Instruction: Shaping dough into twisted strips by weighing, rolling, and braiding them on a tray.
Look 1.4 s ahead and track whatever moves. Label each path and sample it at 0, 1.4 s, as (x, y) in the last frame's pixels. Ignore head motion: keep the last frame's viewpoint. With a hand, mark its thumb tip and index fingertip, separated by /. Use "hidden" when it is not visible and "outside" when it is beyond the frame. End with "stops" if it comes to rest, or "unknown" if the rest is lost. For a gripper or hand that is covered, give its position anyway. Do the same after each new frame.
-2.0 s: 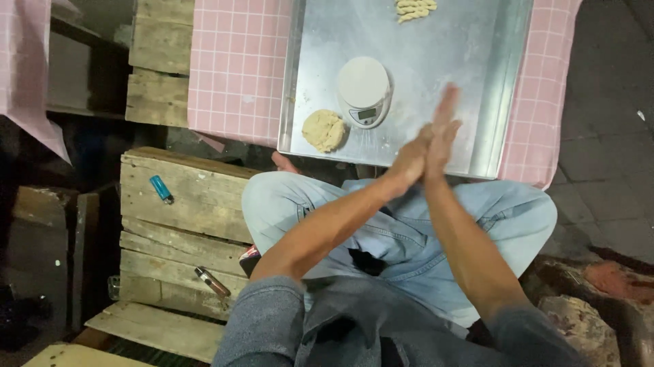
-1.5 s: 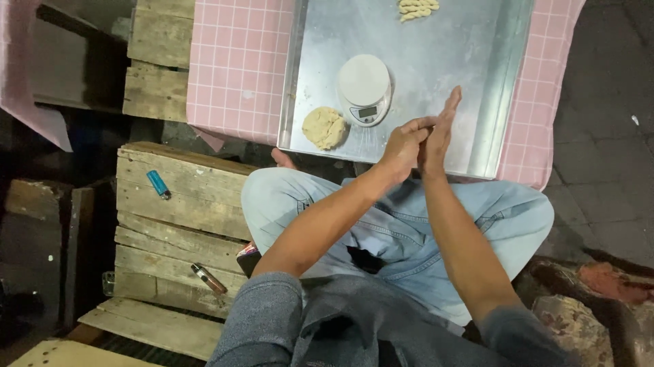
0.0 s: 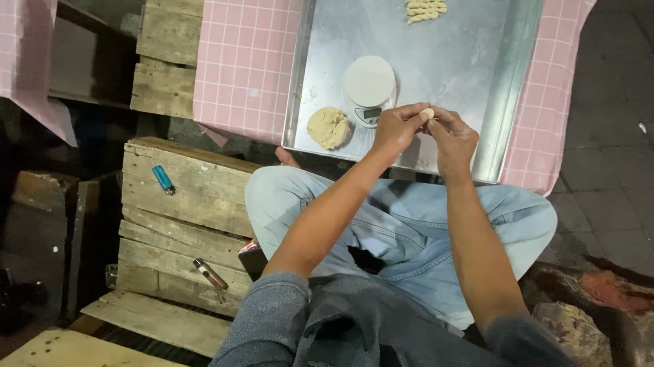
left hand: (426, 114)/(427, 108) (437, 115)/(428, 82)
right hand: (430, 119)/(433, 108) (412, 140)/(417, 120)

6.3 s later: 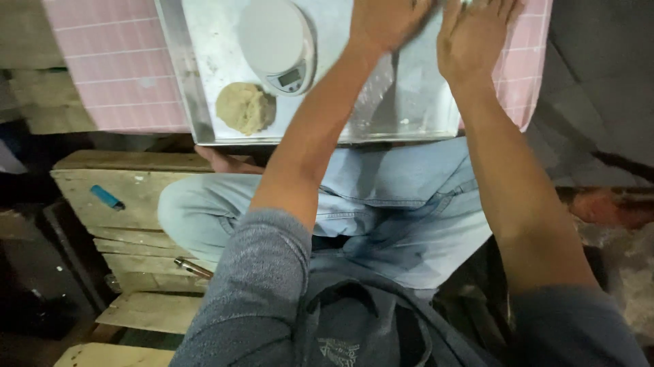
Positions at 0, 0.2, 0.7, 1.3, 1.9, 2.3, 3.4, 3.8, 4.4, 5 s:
small piece of pale dough: hidden hidden hidden hidden (393, 50) (388, 63) (368, 24) (360, 8) (365, 7) (370, 32)
right hand: outside outside (443, 5)/outside (450, 12)/outside (381, 76)/(400, 34) (386, 109)/(411, 69) unknown

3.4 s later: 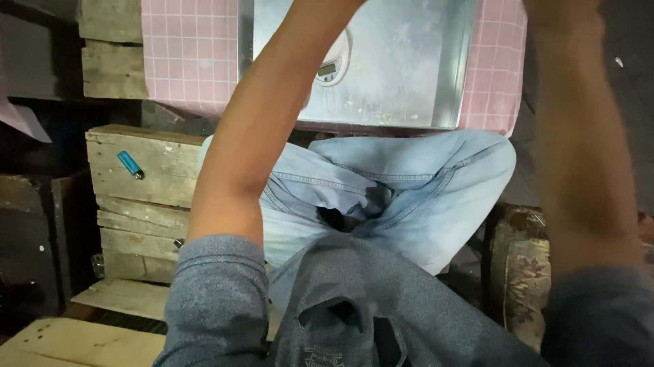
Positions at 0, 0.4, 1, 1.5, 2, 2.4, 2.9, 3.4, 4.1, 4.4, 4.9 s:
small piece of pale dough: (398, 16) (394, 1) (396, 7) (399, 21) (406, 15) (405, 10) (372, 13) (366, 20) (371, 24) (371, 11) (361, 18)

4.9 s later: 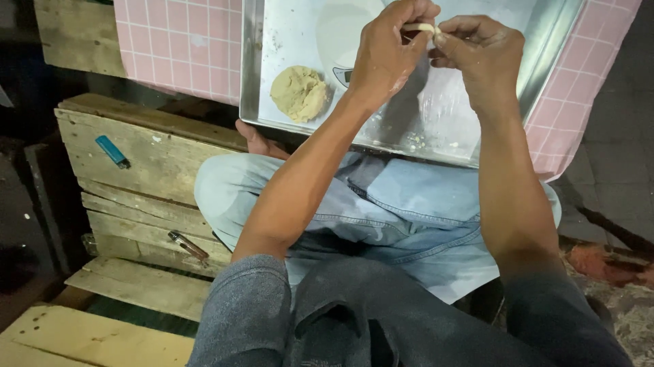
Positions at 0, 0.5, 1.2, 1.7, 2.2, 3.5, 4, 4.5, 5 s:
small piece of pale dough: (427, 29) (436, 28) (423, 20) (434, 15) (430, 17) (427, 17) (425, 19) (431, 22) (431, 25)
left hand: (427, 39)/(432, 10) (420, 16)/(405, 20) (427, 27)/(426, 27) (424, 29)/(430, 16) (418, 21)/(422, 9) (416, 20)/(419, 1) (418, 20)/outside (421, 16)/(425, 5) (421, 19)/(423, 7)
right hand: (437, 38)/(444, 27) (452, 35)/(446, 28) (433, 38)/(443, 21) (428, 38)/(435, 27) (428, 42)/(437, 14) (424, 43)/(436, 9) (422, 47)/(431, 11) (425, 46)/(433, 10) (422, 48)/(432, 5)

